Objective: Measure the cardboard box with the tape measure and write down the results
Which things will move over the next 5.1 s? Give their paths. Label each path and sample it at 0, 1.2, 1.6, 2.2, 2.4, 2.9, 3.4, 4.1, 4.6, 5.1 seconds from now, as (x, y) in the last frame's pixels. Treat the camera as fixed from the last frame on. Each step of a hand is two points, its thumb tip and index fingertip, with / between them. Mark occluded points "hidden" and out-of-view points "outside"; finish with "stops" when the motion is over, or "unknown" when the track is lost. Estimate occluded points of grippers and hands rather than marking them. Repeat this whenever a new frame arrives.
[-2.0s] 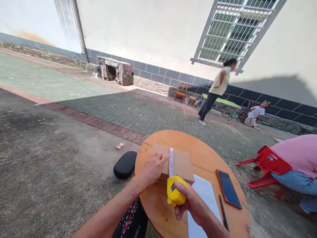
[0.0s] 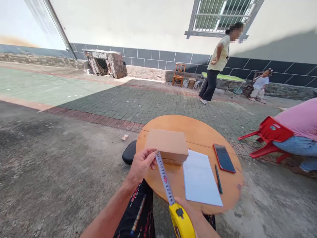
brown cardboard box: (167, 145) (167, 145) (162, 142) (159, 139) stops
yellow tape measure: (182, 222) (166, 133) stops
black pen: (218, 178) (218, 178) (218, 178) (218, 178) (221, 184) (225, 187) (225, 169) (209, 165) stops
left hand: (158, 151)/(158, 149) (147, 170)/(143, 159) (152, 154)/(143, 144) (194, 202)/(199, 191) (194, 201)/(197, 192) (190, 202)/(194, 193) (191, 178)/(199, 178) (193, 175)/(196, 174) stops
right hand: (175, 236)/(170, 200) (179, 145)/(182, 137) (178, 151)/(178, 145) unknown

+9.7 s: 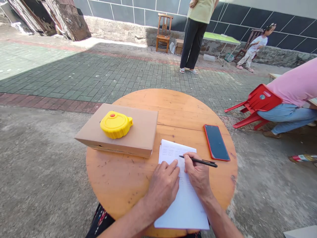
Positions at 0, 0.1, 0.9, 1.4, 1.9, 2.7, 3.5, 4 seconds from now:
black pen: (199, 161) (198, 161) (197, 160) (199, 160) (199, 160) (205, 162) (195, 174) (200, 179)
left hand: (175, 177)/(180, 172) (175, 176)/(180, 173) (176, 176)/(180, 172) (176, 176)/(180, 172) (176, 177)/(180, 173) (176, 176)/(180, 172) (175, 176)/(180, 174) (165, 198)/(170, 187)
right hand: (186, 155)/(183, 157) (186, 155)/(183, 157) (185, 155)/(182, 158) (187, 155)/(184, 157) (186, 155)/(183, 157) (191, 154)/(188, 154) (198, 165)/(187, 157) (209, 183)/(200, 171)

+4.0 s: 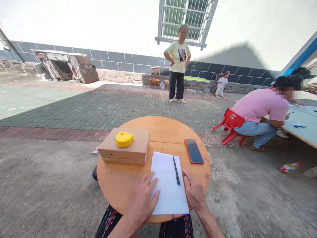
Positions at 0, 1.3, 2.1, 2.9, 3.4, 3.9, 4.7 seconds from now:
brown cardboard box: (125, 146) (125, 146) (121, 153) (118, 174) stops
yellow tape measure: (124, 139) (124, 139) (157, 150) (170, 194) (176, 212) (183, 237) (166, 154)
left hand: (156, 191)/(159, 182) (156, 201)/(155, 192) (99, 165)/(100, 154) (79, 210)/(67, 194) unknown
right hand: (187, 176)/(181, 170) (141, 149)/(147, 138) (153, 148)/(156, 144) (176, 197)/(166, 187) unknown

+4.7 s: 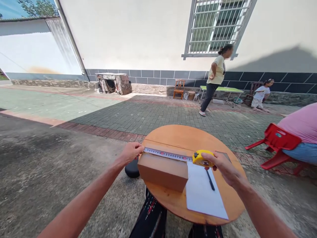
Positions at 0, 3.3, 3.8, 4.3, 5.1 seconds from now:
brown cardboard box: (163, 167) (163, 167) (165, 153) (164, 147) (166, 148)
yellow tape measure: (203, 158) hidden hidden (177, 188) (166, 172)
left hand: (145, 148)/(144, 151) (166, 153)/(169, 148) (166, 140)/(167, 141) (157, 145)/(158, 142) (156, 147)/(158, 143)

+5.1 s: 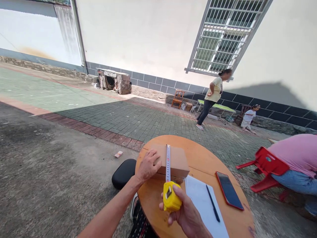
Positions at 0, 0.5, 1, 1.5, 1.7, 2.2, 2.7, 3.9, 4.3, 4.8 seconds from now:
brown cardboard box: (168, 163) (169, 163) (167, 162) (167, 162) (167, 162) (167, 162) (166, 159) (163, 158) stops
yellow tape measure: (172, 196) (176, 205) outside (178, 231) (182, 195) (171, 154) stops
black pen: (213, 203) (213, 203) (213, 203) (213, 203) (213, 203) (213, 203) (213, 203) (263, 228) (259, 219) (230, 203)
left hand: (159, 161)/(161, 157) (160, 160)/(162, 158) (162, 168)/(163, 167) (171, 205)/(177, 199) (154, 196)/(157, 184) (140, 193)/(144, 184) (151, 171)/(146, 158) outside/(200, 236) outside/(202, 231) (204, 211)/(207, 211)
right hand: (173, 184)/(166, 187) (175, 200)/(168, 189) outside/(177, 223) outside/(168, 210) (176, 211)/(176, 178) (169, 162)/(166, 147) (184, 161)/(182, 159) (248, 215)/(245, 210) (245, 208)/(241, 209) (218, 194)/(216, 197)

